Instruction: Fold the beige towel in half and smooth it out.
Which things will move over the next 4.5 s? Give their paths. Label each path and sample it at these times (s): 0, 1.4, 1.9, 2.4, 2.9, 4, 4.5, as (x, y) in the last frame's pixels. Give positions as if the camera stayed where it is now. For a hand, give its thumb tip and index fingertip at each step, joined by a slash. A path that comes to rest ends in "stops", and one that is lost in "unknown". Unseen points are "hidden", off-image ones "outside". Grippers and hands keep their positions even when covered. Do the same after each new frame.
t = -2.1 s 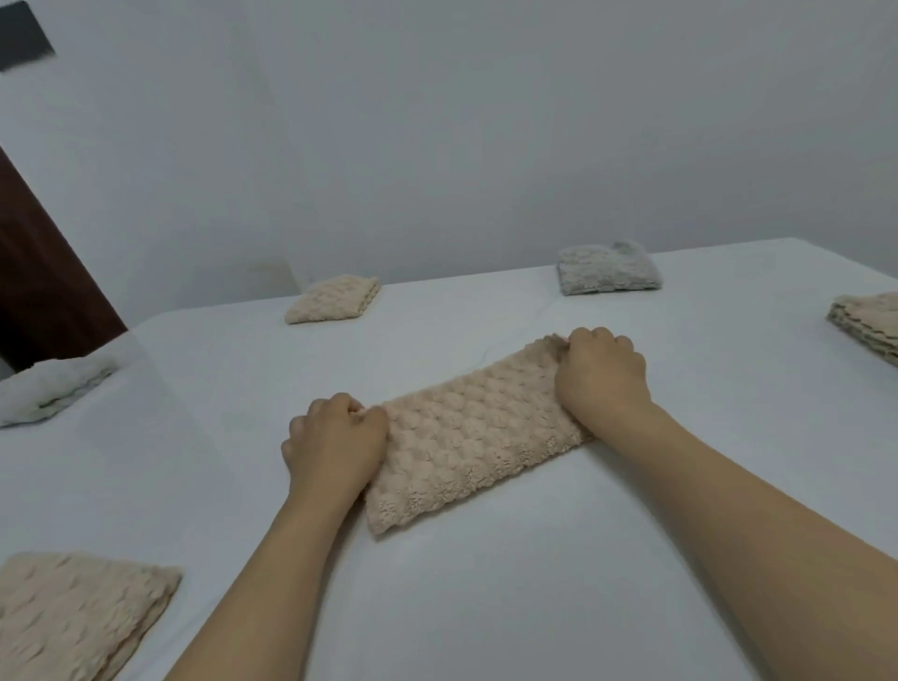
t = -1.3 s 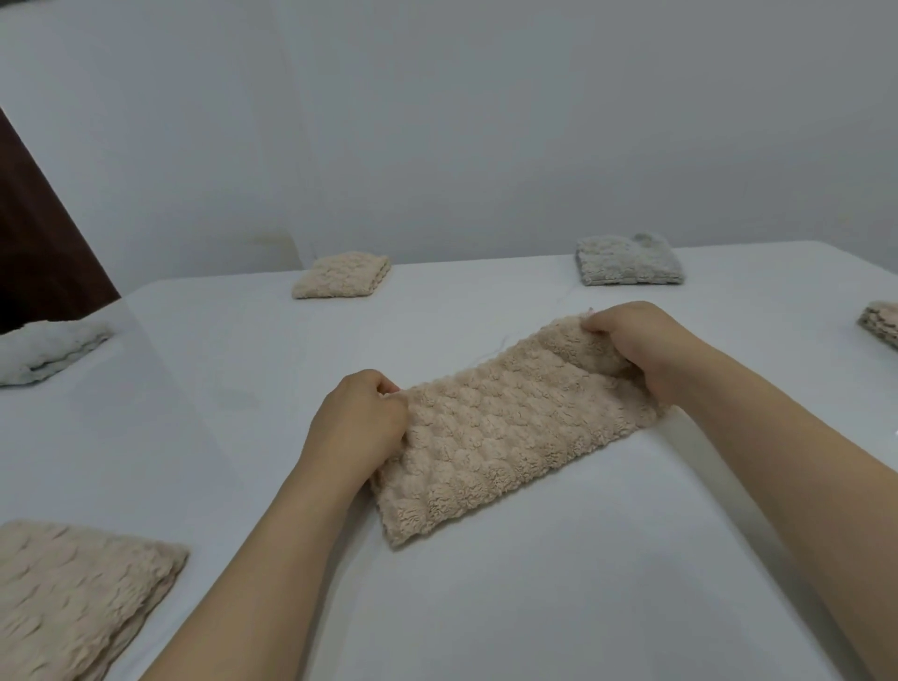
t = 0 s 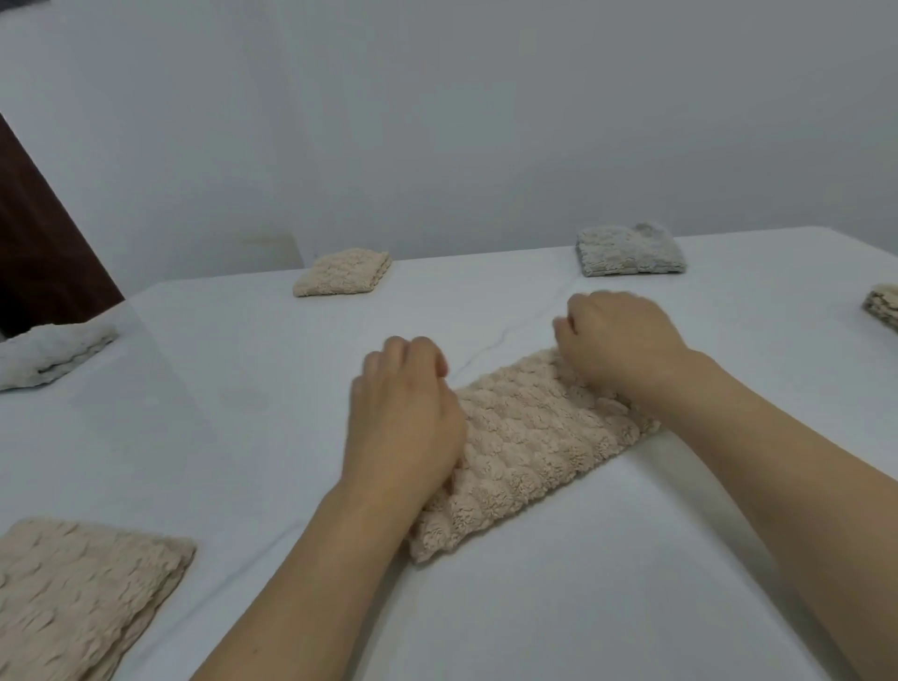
beige textured towel: (516, 442) (517, 463) (487, 436) (496, 442) (496, 440) (531, 411) (519, 417)
left hand: (434, 378)/(440, 366) (445, 394)/(461, 376) (420, 353)/(414, 386) (447, 353)/(447, 384) (453, 404)/(446, 411) (497, 386)/(489, 407) (447, 377)/(443, 404)
right hand: (562, 312)/(582, 325) (542, 362)/(517, 350) (556, 395)/(570, 394) (499, 405)/(528, 404) (519, 391)/(539, 399) (524, 322)/(550, 358) (507, 303)/(524, 364)

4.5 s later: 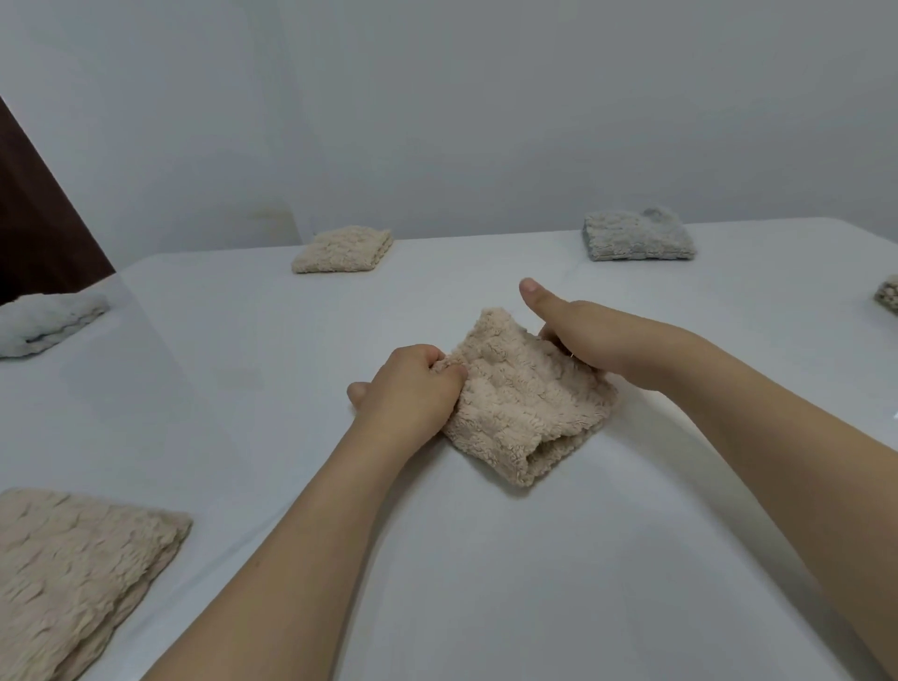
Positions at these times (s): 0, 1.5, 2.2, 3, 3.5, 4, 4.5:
beige textured towel: (525, 397) (512, 406) (517, 389) (527, 363) (525, 371) stops
left hand: (452, 355)/(447, 382) (458, 360)/(448, 380) (476, 359)/(450, 363) (523, 389)/(506, 363) (510, 408)/(499, 356) (510, 403)/(501, 354) (536, 429)/(481, 343)
right hand: (518, 280)/(530, 345) (501, 325)/(545, 345) (525, 325)/(559, 329) (548, 314)/(578, 319) (549, 316)/(578, 318) (544, 316)/(573, 321) (553, 311)/(575, 320)

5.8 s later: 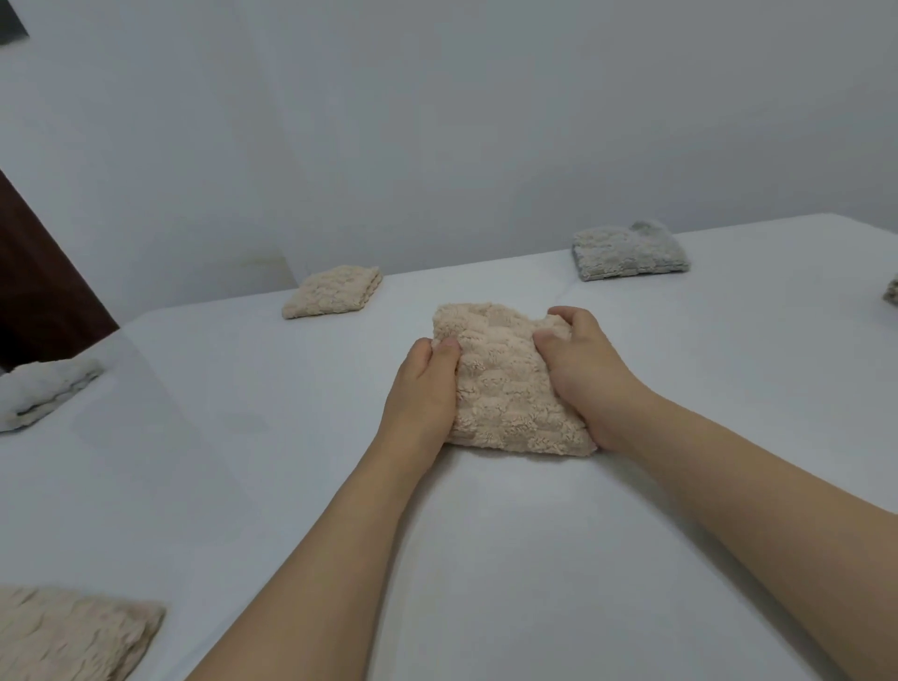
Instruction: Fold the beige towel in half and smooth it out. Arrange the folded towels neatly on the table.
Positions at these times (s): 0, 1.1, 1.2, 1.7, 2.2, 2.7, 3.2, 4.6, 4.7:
beige textured towel: (508, 382) (673, 484) (725, 515) outside outside outside stops
beige towel with scalloped edges: (891, 292) (891, 292) (891, 292) (891, 292) (891, 292) (891, 292) (891, 292) outside outside
left hand: (455, 331)/(462, 362) (568, 438)/(566, 499) (602, 467)/(615, 534) (827, 607)/outside outside (785, 539)/(753, 576) outside/(805, 447) outside outside
right hand: (537, 324)/(545, 306) (689, 390)/(662, 381) (727, 407)/(694, 405) outside outside outside outside outside/(883, 249) outside/(890, 258)

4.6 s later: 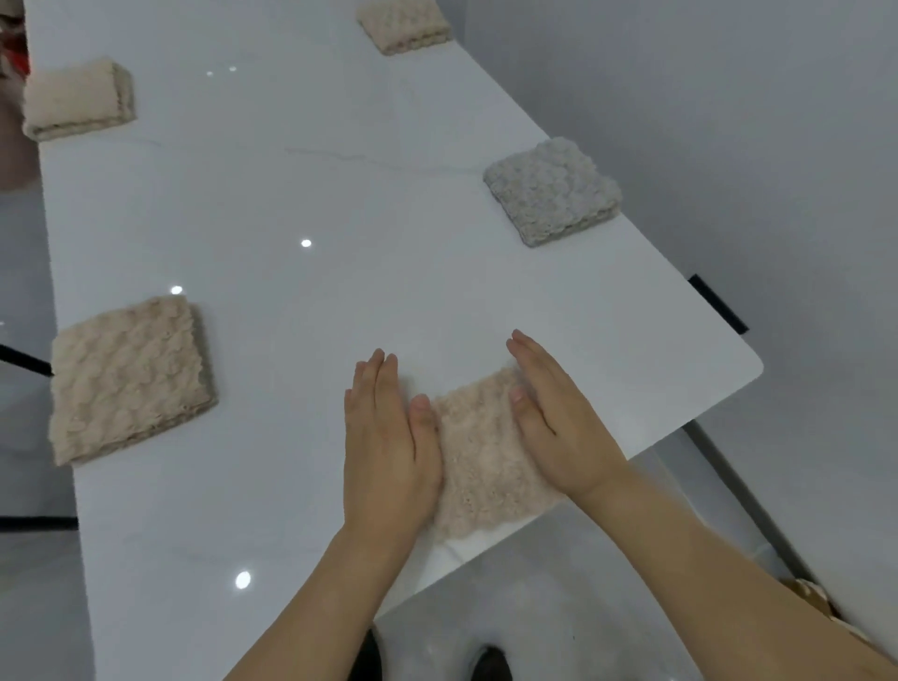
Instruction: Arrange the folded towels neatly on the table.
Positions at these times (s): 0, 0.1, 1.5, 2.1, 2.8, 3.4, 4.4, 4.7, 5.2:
beige towel with scalloped edges: (484, 454) (484, 452) (494, 450) (486, 451) (480, 449) (496, 436) stops
left hand: (414, 397)/(387, 353) (423, 405)/(396, 362) (443, 431)/(413, 390) (476, 362)/(493, 346) (483, 384)/(504, 360) (457, 338)/(455, 295) (492, 162)/(464, 152) (520, 157)/(489, 146) (526, 156)/(502, 141)
right hand: (516, 383)/(509, 336) (507, 390)/(499, 342) (517, 406)/(505, 360) (576, 453)/(602, 419) (554, 447)/(588, 421) (564, 391)/(603, 352) (626, 162)/(636, 152) (598, 150)/(575, 151) (598, 168)/(600, 157)

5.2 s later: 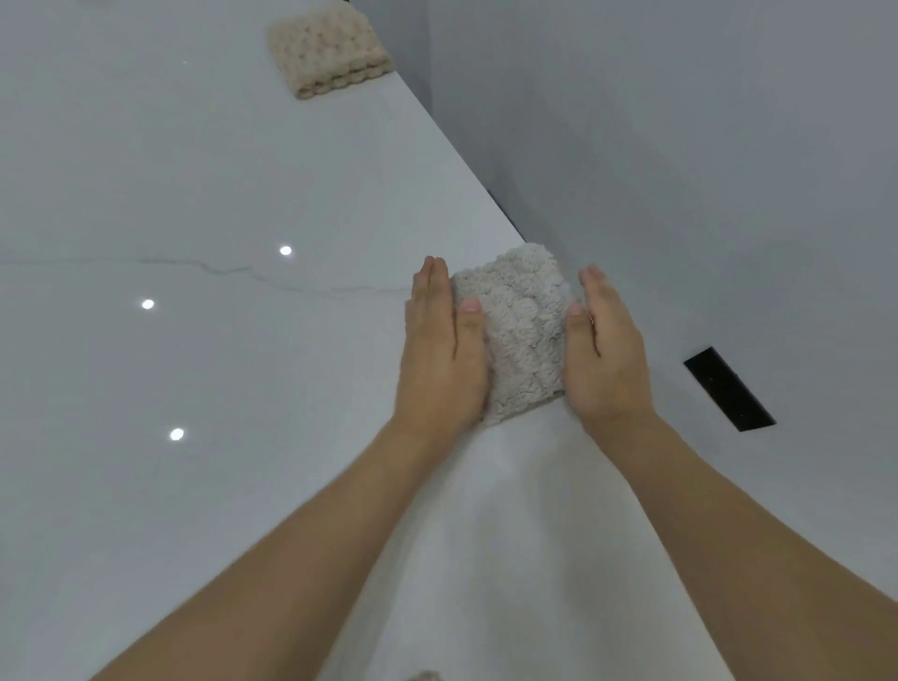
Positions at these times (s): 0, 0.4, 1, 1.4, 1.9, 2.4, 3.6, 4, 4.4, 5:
left hand: (467, 298)/(438, 259) (497, 254)/(516, 241) (509, 273)/(530, 237) (506, 278)/(524, 246) (411, 273)/(409, 227) (280, 379)/(292, 314) outside outside outside outside
right hand: (579, 304)/(584, 273) (598, 348)/(644, 341) (557, 339)/(620, 335) (548, 348)/(619, 340) (524, 364)/(590, 326) (366, 479)/(435, 408) outside outside outside outside

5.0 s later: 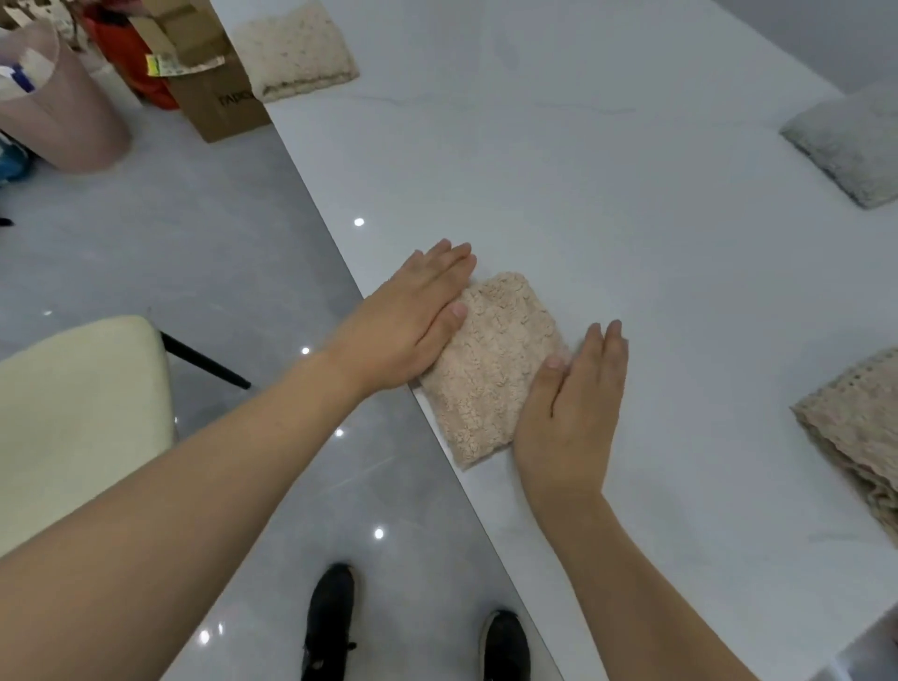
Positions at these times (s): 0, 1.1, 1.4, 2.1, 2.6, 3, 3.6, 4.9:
beige textured towel: (491, 368) (484, 364) (484, 368) (505, 350) (505, 350) (505, 350) hidden hidden
left hand: (459, 302)/(465, 262) (490, 303)/(521, 283) (474, 315)/(508, 286) (462, 155)/(477, 131) (368, 24)/(390, 15) outside outside outside
right hand: (564, 356)/(599, 326) (540, 362)/(598, 351) (532, 376)/(595, 365) (547, 215)/(610, 193) (422, 57)/(484, 69) (418, 46)/(467, 42) (365, 6)/(412, 11) (327, 8)/(363, 11)

